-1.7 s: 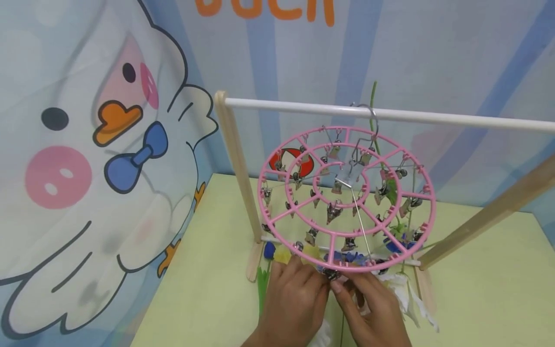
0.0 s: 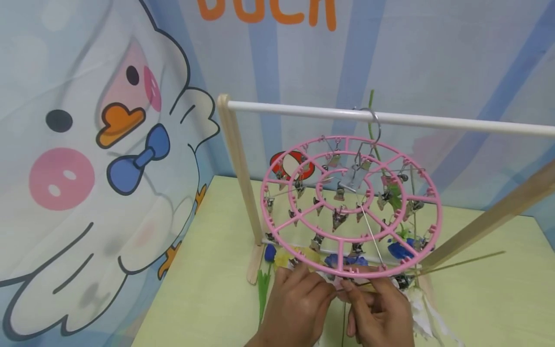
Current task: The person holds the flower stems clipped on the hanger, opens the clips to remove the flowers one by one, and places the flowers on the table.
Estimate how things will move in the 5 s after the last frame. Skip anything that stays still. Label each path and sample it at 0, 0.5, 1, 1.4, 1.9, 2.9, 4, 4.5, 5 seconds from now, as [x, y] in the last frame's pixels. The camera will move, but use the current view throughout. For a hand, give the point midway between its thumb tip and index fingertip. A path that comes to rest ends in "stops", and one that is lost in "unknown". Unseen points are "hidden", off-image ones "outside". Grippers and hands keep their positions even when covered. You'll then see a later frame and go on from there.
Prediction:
white artificial flower: [330, 287] [325, 290] [297, 291] [281, 293] [270, 295] [262, 290] [264, 289] [279, 293] [293, 290]
left hand: [330, 284] [324, 287] [302, 292] [289, 295] [277, 294] [269, 291] [271, 290] [286, 299] [302, 297]
right hand: [340, 269] [344, 268] [348, 267] [349, 263] [353, 262] [354, 254] [359, 287] [310, 315] [309, 308]

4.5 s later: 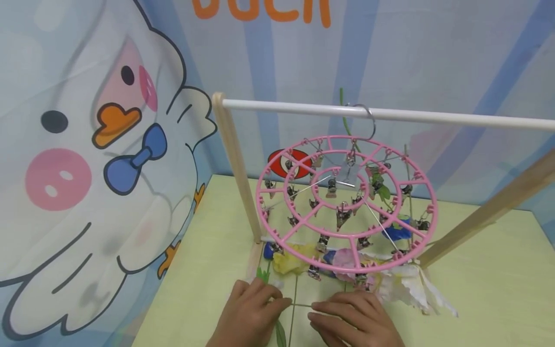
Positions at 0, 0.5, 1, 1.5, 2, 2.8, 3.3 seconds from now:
white artificial flower: [277, 291] [291, 289] [288, 286] [291, 286] [303, 285] [360, 292] [405, 279]
left hand: [284, 297] [301, 295] [312, 298] [316, 301] [316, 297] [304, 294] [303, 294]
right hand: [308, 312] [307, 306] [319, 305] [322, 312] [334, 307] [390, 307] [410, 304]

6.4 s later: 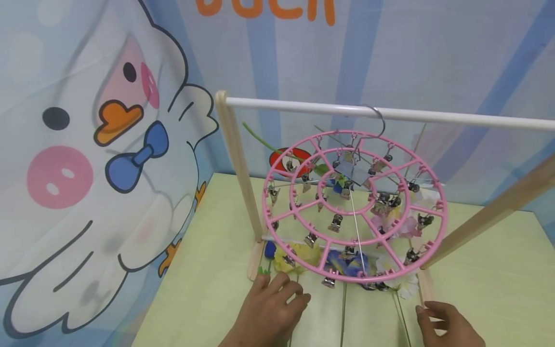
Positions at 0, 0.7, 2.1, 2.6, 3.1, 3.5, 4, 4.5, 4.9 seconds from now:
pink round clip hanger: [355, 205] [355, 205] [353, 205] [353, 203] [348, 203] [344, 201] [343, 197] [344, 194] [345, 193]
left hand: [302, 293] [305, 297] [303, 298] [304, 300] [303, 299] [302, 298] [301, 297] [298, 295] [285, 289]
right hand: [412, 293] [429, 229] [422, 234] [424, 221] [400, 232] [386, 234] [373, 245] [355, 257] [347, 271]

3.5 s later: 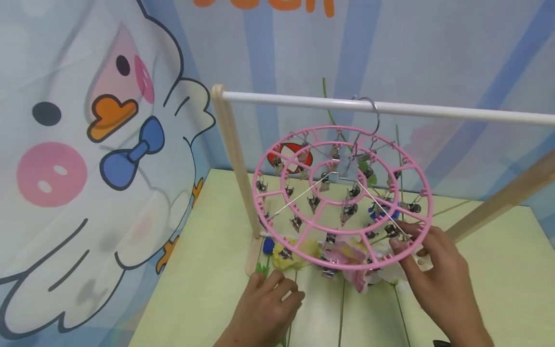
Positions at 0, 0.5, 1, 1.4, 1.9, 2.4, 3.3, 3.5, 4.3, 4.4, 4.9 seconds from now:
pink artificial flower: [349, 262] [349, 262] [349, 262] [349, 262] [349, 262] [302, 320] [310, 297] [318, 291] [322, 282] stops
left hand: [298, 292] [298, 291] [294, 289] [281, 282] [273, 273] [303, 286] [312, 281] [315, 282] [314, 275] stops
right hand: [384, 231] [370, 242] [352, 253] [344, 266] [339, 275] [336, 272] [328, 270] [328, 269] [321, 266] stops

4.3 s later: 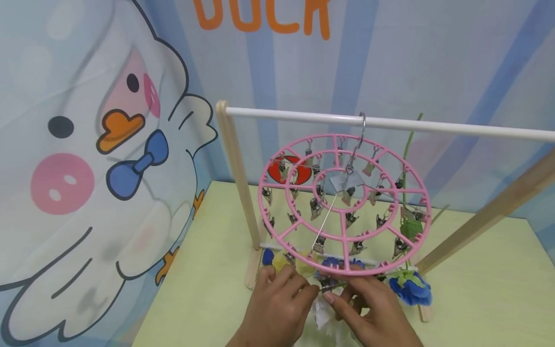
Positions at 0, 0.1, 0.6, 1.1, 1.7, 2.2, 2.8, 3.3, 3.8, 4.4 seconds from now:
pink artificial flower: [317, 290] [317, 289] [317, 287] [316, 286] [314, 286] [307, 286] [248, 275] [234, 276] [231, 269] [226, 262]
left hand: [312, 285] [311, 284] [311, 282] [311, 282] [309, 284] [302, 284] [286, 286] [278, 286] [273, 282] [265, 276]
right hand: [318, 276] [318, 275] [319, 276] [318, 272] [324, 271] [329, 269] [330, 269] [328, 271] [335, 266] [344, 258]

